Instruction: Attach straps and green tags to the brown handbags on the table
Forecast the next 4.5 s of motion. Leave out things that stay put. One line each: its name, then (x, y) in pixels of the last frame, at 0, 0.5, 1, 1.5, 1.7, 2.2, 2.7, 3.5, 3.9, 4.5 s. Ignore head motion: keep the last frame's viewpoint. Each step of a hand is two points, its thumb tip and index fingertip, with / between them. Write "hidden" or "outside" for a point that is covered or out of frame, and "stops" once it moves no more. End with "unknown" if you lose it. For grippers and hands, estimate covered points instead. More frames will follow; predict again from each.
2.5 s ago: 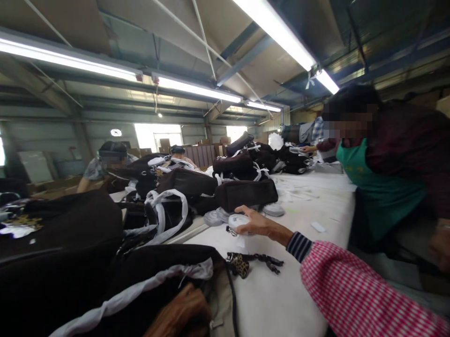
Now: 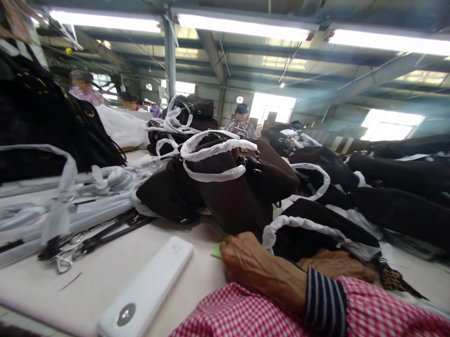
brown handbag with white-wrapped handles: hidden hidden (313, 277) (342, 281) (348, 283) (332, 280) (328, 280) (326, 279) (325, 286) (318, 282)
small green tag: (217, 251) (217, 239) (361, 213) (392, 279) (380, 269) (378, 278) (375, 286) hidden hidden hidden
right hand: (228, 261)/(230, 264) (231, 243)/(229, 248) (371, 226)/(372, 238) (395, 281)/(414, 297) (379, 270)/(395, 283) (364, 273)/(374, 286) (384, 286)/(377, 289) (387, 306)/(372, 291) (398, 312)/(390, 308) (383, 284)/(373, 278)

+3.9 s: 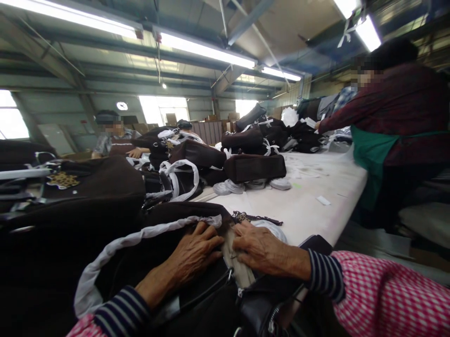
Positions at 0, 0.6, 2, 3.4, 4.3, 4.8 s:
brown handbag with white-wrapped handles: (197, 281) (197, 279) (187, 253) hidden (182, 266) (180, 272)
left hand: (223, 252)/(226, 246) (221, 251)/(226, 242) (219, 230)/(226, 235) unknown
right hand: (239, 252)/(238, 252) (236, 234)/(233, 233) (219, 209)/(215, 209) (205, 212)/(205, 214) (221, 198)/(215, 199) (217, 206)/(217, 206)

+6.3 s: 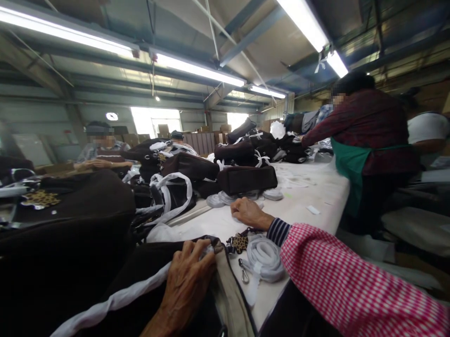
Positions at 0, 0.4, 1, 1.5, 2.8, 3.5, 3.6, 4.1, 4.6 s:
brown handbag with white-wrapped handles: (172, 298) (178, 298) (185, 306) (183, 308) (183, 307) (185, 313) (184, 314) (183, 311) (178, 315)
coiled white-wrapped strap: (264, 256) (264, 256) (264, 256) (264, 256) (275, 250) (273, 251) (273, 251) (277, 248) (253, 266)
left hand: (207, 260)/(215, 261) (209, 256)/(213, 260) (211, 254)/(213, 259) (211, 254)/(213, 259) (211, 255)/(212, 259) (211, 256)/(213, 258) (211, 256)/(213, 258) (211, 254)/(211, 258) (208, 249)/(211, 257)
right hand: (237, 214)/(234, 217) (267, 223)/(260, 224) (262, 239)/(260, 244) (239, 247)/(239, 253) (255, 244)/(254, 249) (263, 250)/(259, 248) (262, 249)/(257, 245) (258, 251)/(259, 254) (232, 263)/(235, 265)

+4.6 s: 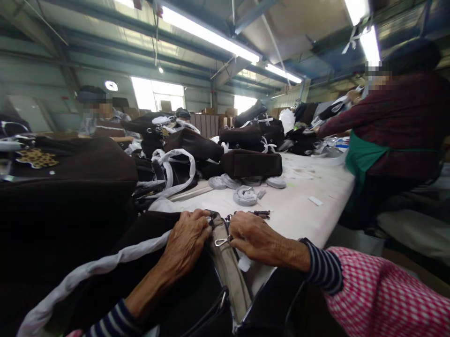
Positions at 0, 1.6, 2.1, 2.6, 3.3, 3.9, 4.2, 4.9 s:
brown handbag with white-wrapped handles: (179, 281) (188, 265) hidden hidden (179, 292) (182, 286) (182, 280) (181, 281)
coiled white-wrapped strap: (253, 245) (253, 233) (254, 227) (257, 231) (249, 241) (247, 246) (241, 244) (244, 242)
left hand: (210, 226)/(213, 233) (205, 233)/(215, 237) unknown
right hand: (233, 241)/(237, 243) (222, 245)/(221, 240) (213, 240)/(217, 239) (220, 240)/(223, 239) (249, 257)/(242, 261) (225, 251)/(228, 255) (214, 232)/(215, 233) (216, 221)/(217, 229)

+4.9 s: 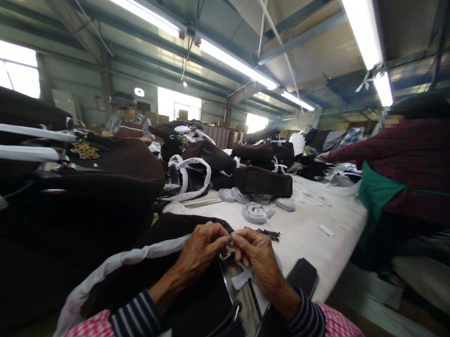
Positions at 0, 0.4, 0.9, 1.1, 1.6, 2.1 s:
brown handbag with white-wrapped handles: (193, 290) (193, 287) (192, 288) (191, 286) (186, 300) (200, 303)
left hand: (232, 236)/(229, 248) (232, 239)/(229, 249) (230, 237)/(228, 250) (232, 238)/(229, 251) (219, 296)/(233, 294) (219, 255)/(221, 275)
right hand: (232, 234)/(230, 242) (231, 234)/(233, 242) (230, 236)/(233, 243) (230, 239)/(234, 244) (269, 292)/(257, 249) (250, 284)/(259, 257)

